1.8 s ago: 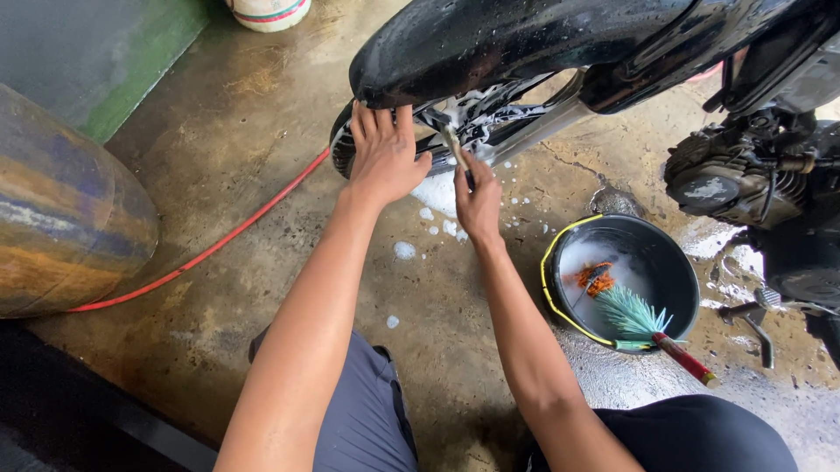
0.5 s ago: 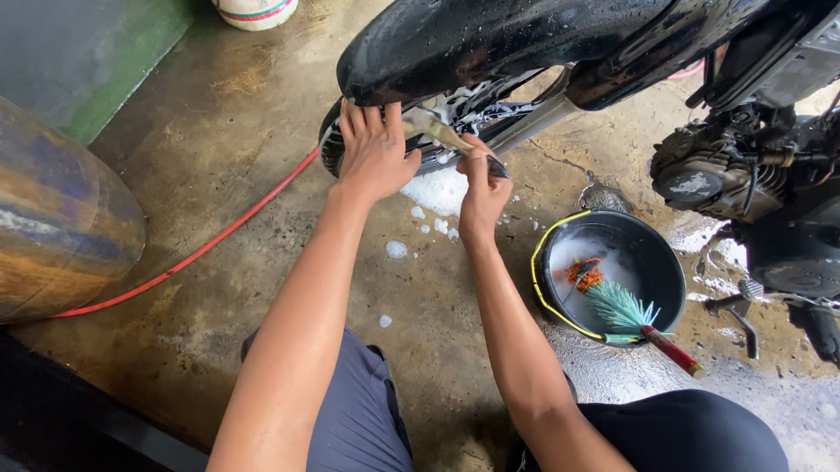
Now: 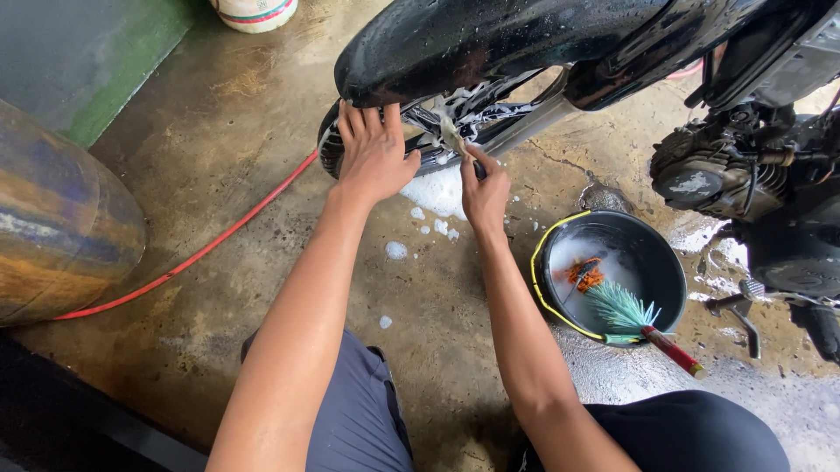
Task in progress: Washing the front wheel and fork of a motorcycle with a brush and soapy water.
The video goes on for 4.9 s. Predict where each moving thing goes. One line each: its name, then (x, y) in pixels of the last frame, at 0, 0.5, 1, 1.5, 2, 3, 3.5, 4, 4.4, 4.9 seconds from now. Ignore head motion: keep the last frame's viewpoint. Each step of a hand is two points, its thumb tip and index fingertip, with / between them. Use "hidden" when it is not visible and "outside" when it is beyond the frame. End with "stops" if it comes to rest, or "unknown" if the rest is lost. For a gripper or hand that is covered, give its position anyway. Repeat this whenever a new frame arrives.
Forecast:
paintbrush with black-tipped handle: (461, 146) (467, 144) (461, 134) (464, 122) (459, 122) (454, 121) (464, 135) (461, 142) (480, 136) (488, 146)
left hand: (415, 154)/(393, 84) (415, 154)/(394, 85) (415, 153)/(396, 84) (414, 156)/(395, 87) (415, 154)/(394, 85) (416, 154)/(396, 86) (405, 126)/(354, 72) (411, 117)/(371, 80) (423, 112)/(378, 122) (456, 103)/(423, 72)
right hand: (465, 156)/(465, 144) (469, 153)/(469, 138) (468, 150)/(467, 138) (463, 140)/(464, 125) (459, 134)/(459, 114) (456, 134)/(456, 120) (467, 152)/(465, 140) (466, 163)/(467, 149) (484, 152)/(485, 139) (489, 157)/(493, 140)

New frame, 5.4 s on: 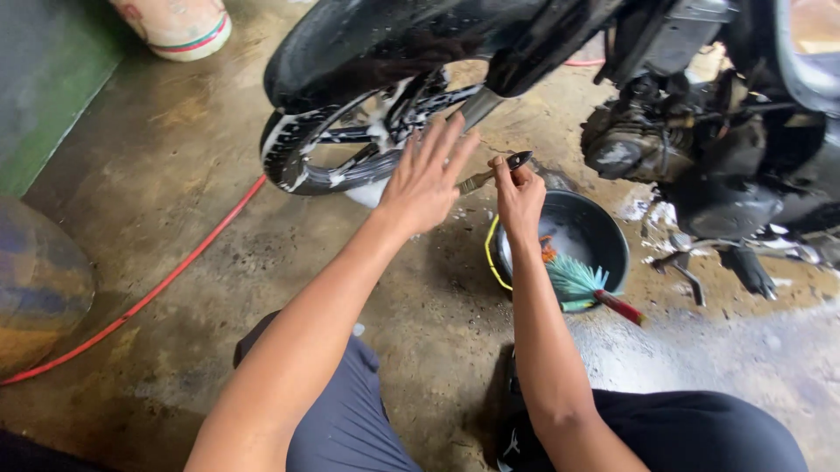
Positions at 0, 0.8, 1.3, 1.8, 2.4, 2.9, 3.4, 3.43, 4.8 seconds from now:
paintbrush with black-tipped handle: (486, 176) (525, 244) (511, 163) (497, 143) (490, 147) (507, 151) (500, 149) (491, 146) (504, 149)
left hand: (451, 185)/(470, 127) (473, 242)/(478, 221) (399, 141)/(410, 107) (358, 145)/(332, 92) (351, 137)/(325, 94) (355, 139)/(330, 96) (356, 145)/(328, 96) (356, 142)/(329, 96) (354, 138)/(327, 94)
right hand: (497, 157)/(493, 162) (507, 253)/(517, 260) (516, 171)/(510, 160) (493, 161)/(489, 144) (492, 168)/(487, 159) (496, 167)/(489, 159) (496, 165)/(488, 156) (491, 165)/(485, 156) (490, 159)/(484, 152)

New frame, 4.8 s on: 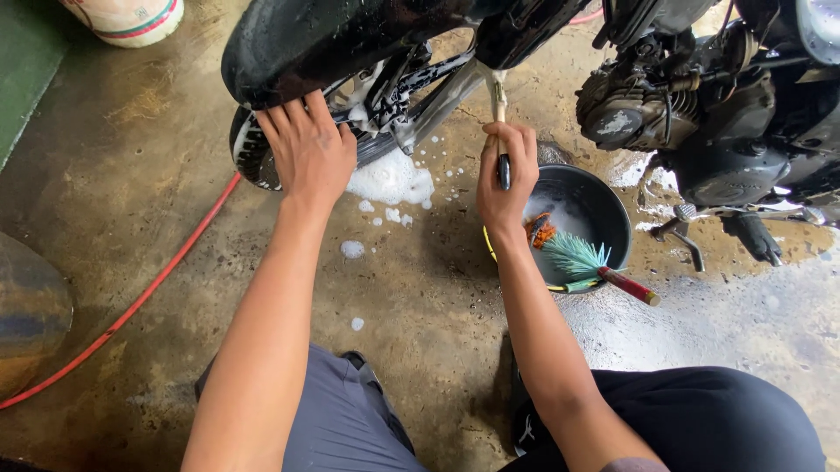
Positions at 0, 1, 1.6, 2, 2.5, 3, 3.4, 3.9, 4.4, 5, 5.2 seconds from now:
paintbrush with black-tipped handle: (500, 125) (473, 134) (491, 128) (478, 131) (463, 137) (448, 156) (444, 157) (446, 160) (459, 142) stops
right hand: (485, 137)/(478, 129) (473, 145)/(465, 139) (481, 144)/(473, 134) (468, 150)/(461, 143) (463, 155)/(455, 149) (453, 165)/(445, 158) (450, 167)/(442, 160) (443, 170)/(437, 164) (453, 155)/(443, 149) (458, 150)/(451, 144) (460, 144)/(454, 140)

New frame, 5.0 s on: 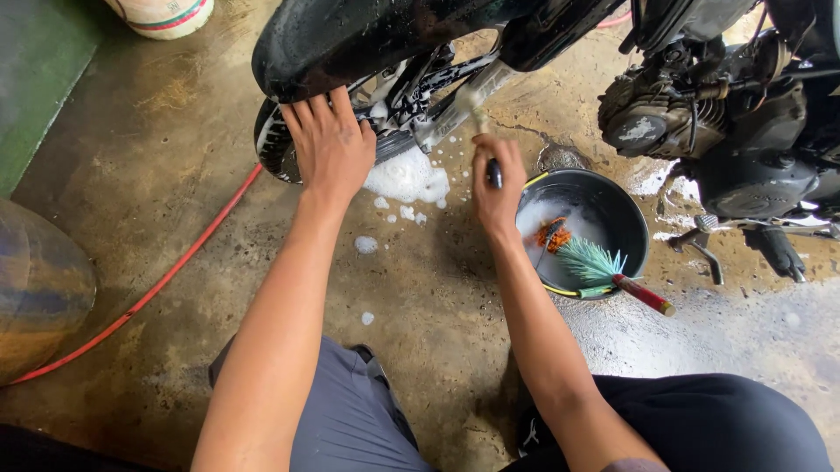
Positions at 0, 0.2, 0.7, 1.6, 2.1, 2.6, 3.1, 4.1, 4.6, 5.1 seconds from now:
paintbrush with black-tipped handle: (483, 135) (479, 137) (509, 126) (517, 122) (490, 126) (474, 141) (471, 153) (435, 118) (419, 120) (425, 124)
left hand: (360, 122)/(335, 73) (359, 122)/(333, 70) (357, 120)/(331, 69) (359, 119)/(332, 68) (359, 119)/(331, 69) (359, 117)/(331, 67) (360, 120)/(331, 71) (379, 129)/(343, 73) (363, 141)/(342, 76) (362, 139)/(340, 73)
right hand: (478, 152)/(472, 146) (481, 146)/(474, 142) (497, 140)/(491, 133) (512, 136)/(503, 128) (494, 143)/(487, 133) (473, 153)/(466, 146) (465, 163)/(457, 156) (426, 127)/(425, 122) (411, 133)/(417, 132) (419, 125)/(425, 122)

